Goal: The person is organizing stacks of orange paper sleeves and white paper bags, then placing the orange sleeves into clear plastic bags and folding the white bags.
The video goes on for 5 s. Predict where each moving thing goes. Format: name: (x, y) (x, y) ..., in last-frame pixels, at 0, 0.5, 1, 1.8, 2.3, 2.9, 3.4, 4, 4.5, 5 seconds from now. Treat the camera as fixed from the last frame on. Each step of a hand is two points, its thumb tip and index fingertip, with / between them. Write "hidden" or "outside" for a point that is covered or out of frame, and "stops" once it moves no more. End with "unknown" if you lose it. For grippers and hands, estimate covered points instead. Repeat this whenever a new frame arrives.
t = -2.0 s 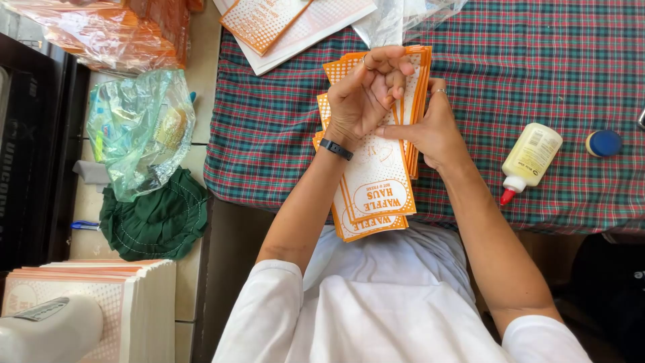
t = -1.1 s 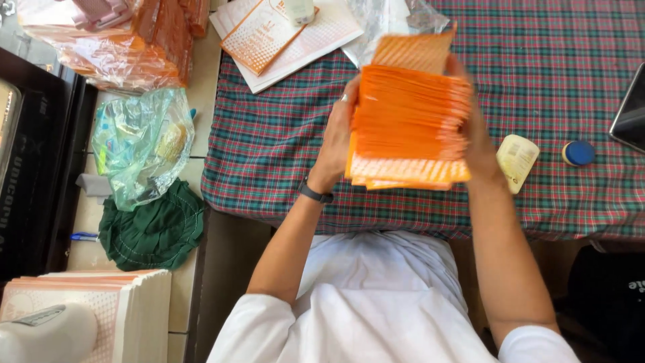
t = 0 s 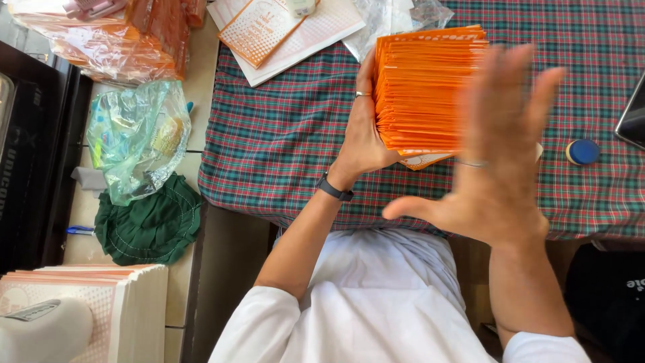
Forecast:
stack of orange paper sleeves: (428, 93) (421, 109) (432, 111) (437, 104) (443, 109) (439, 113) (431, 109) (438, 96) (437, 114) (436, 113)
left hand: (424, 132)/(372, 47) (423, 148)/(394, 71) (423, 142)/(368, 43) (440, 131)/(366, 39) (408, 90)/(409, 68) (442, 142)/(400, 67) (441, 140)/(388, 51) (450, 144)/(412, 74) (441, 141)/(392, 60) (428, 143)/(380, 51)
right hand: (384, 216)/(456, 80) (379, 202)/(428, 49) (514, 148)/outside (425, 188)/(488, 50) (586, 137)/(539, 37) (508, 181)/(503, 43) (400, 207)/(420, 69) (573, 128)/(498, 29) (452, 180)/(480, 49) (442, 145)/(463, 81)

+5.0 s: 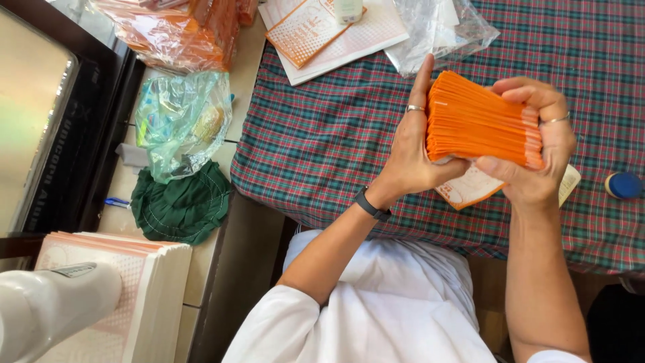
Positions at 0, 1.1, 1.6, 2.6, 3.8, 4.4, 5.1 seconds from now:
stack of orange paper sleeves: (482, 125) (492, 123) (497, 133) (494, 134) (499, 135) (495, 141) (499, 129)
left hand: (469, 154)/(430, 60) (485, 164)/(440, 59) (489, 154)/(459, 60) (487, 166)/(448, 59) (490, 170)/(463, 61) (487, 177)/(460, 78) (476, 185)/(439, 48)
right hand: (485, 158)/(514, 96) (558, 166)/(605, 19) (506, 208)/(543, 73) (505, 175)/(548, 87) (570, 202)/(579, 68) (515, 172)/(540, 125) (515, 147)/(550, 119)

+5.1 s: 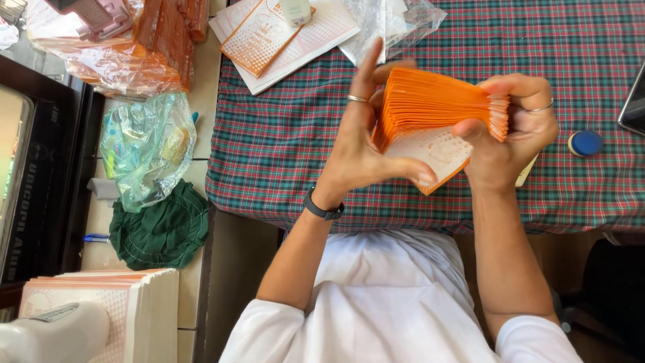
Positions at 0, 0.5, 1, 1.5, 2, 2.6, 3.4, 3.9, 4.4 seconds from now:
stack of orange paper sleeves: (439, 113) (428, 122) (431, 120) (443, 149) (447, 143) (448, 137) (443, 142) (447, 143) (375, 150)
left hand: (424, 171)/(369, 44) (423, 150)/(394, 89) (433, 143)/(378, 58) (447, 205)/(446, 86) (421, 146)/(409, 133) (477, 150)/(411, 142) (454, 145)/(435, 141) (434, 140)/(400, 138) (333, 112)/(342, 115)
right hand: (457, 128)/(488, 96) (450, 197)/(494, 71) (441, 158)/(462, 89) (445, 146)/(458, 117) (449, 146)/(460, 98) (486, 134)/(465, 132) (456, 132)/(460, 129) (463, 134)/(469, 128) unknown

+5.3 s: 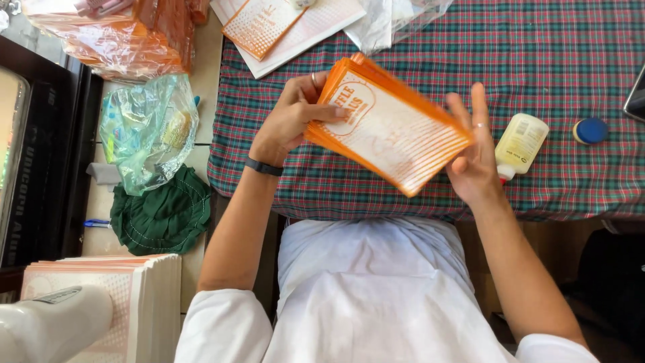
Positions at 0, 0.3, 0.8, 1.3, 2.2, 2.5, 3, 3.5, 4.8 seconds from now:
stack of orange paper sleeves: (388, 123) (407, 128) (397, 133) (396, 128) (396, 129) (397, 129) (396, 128) (396, 133) (490, 113)
left hand: (351, 119)/(349, 99) (354, 140)/(358, 116) (374, 157)/(329, 90) (375, 155)/(327, 87) (376, 161)/(339, 100) (376, 161)/(340, 100) (374, 159)/(342, 107) (375, 155)/(345, 108) (380, 82)/(384, 70)
right hand: (445, 172)/(484, 90) (434, 141)/(496, 78) (413, 170)/(463, 92) (414, 178)/(464, 93) (336, 209)/(342, 120) (425, 165)/(447, 63) (525, 89)/(487, 50) (445, 88)/(437, 83) (518, 137)/(542, 95)

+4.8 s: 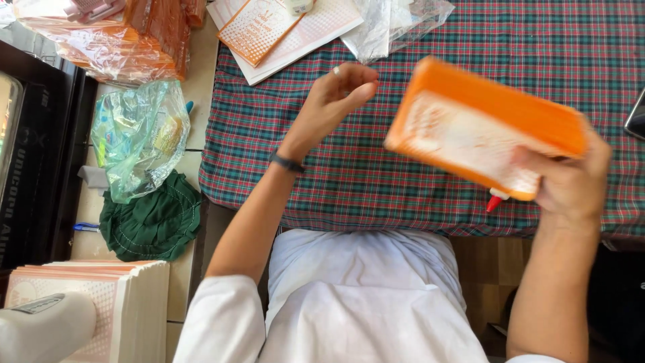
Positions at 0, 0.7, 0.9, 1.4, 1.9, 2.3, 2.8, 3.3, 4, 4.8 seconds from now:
stack of orange paper sleeves: (486, 127) (556, 103) (554, 106) (557, 107) (557, 110) (556, 111) (582, 103) (570, 101) (565, 111) (406, 126)
clear plastic bag: hidden hidden hidden hidden (415, 28) (414, 28) (436, 58) (333, 128) (289, 132) (298, 132)
left hand: (371, 93)/(377, 80) (372, 36)/(368, 51) (360, 33)/(363, 41) (368, 23)/(371, 38) (367, 28)/(373, 42) (406, 73)/(387, 23) (380, 28)/(373, 27) (292, 108)/(280, 101) (370, 144)/(336, 134) (388, 150)/(385, 147)
right hand: (513, 154)/(540, 111) (578, 144)/(594, 114) (577, 143)/(588, 117) (579, 147)/(591, 118) (580, 148)/(592, 118) (580, 149)/(591, 120) (593, 146)/(603, 113) (586, 138)/(589, 114) (605, 153)/(599, 122) (437, 167)/(428, 144)

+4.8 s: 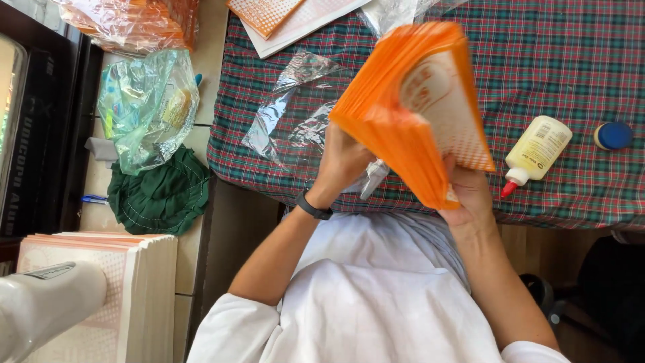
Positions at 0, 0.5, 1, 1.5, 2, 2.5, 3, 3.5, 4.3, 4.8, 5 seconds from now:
stack of orange paper sleeves: (415, 111) (388, 137) (442, 116) (498, 151) (451, 169) (455, 173) (447, 164) (453, 145) (445, 149) (428, 144) (453, 138)
clear plastic bag: (302, 113) (303, 111) (345, 124) (378, 147) (370, 132) (361, 121) (358, 121) (380, 83) (375, 89) (381, 95) (399, 78)
left hand: (395, 135)/(392, 132) (383, 151)/(381, 142) (325, 125)/(346, 134) (379, 183)/(404, 122) (392, 204)/(385, 116) (397, 176)/(398, 138) (419, 176)/(434, 156) (376, 153)/(375, 142) (417, 140)/(395, 107) (459, 147)/(470, 135) (483, 185)/(466, 143)
right hand: (445, 155)/(438, 131) (420, 170)/(419, 139) (471, 155)/(470, 124) (549, 180)/(570, 131) (488, 188)/(495, 183) (496, 185)/(505, 185) (477, 191)/(491, 174) (483, 170)/(495, 153) (467, 170)/(479, 152) (471, 186)/(481, 207) (474, 174)/(492, 174)

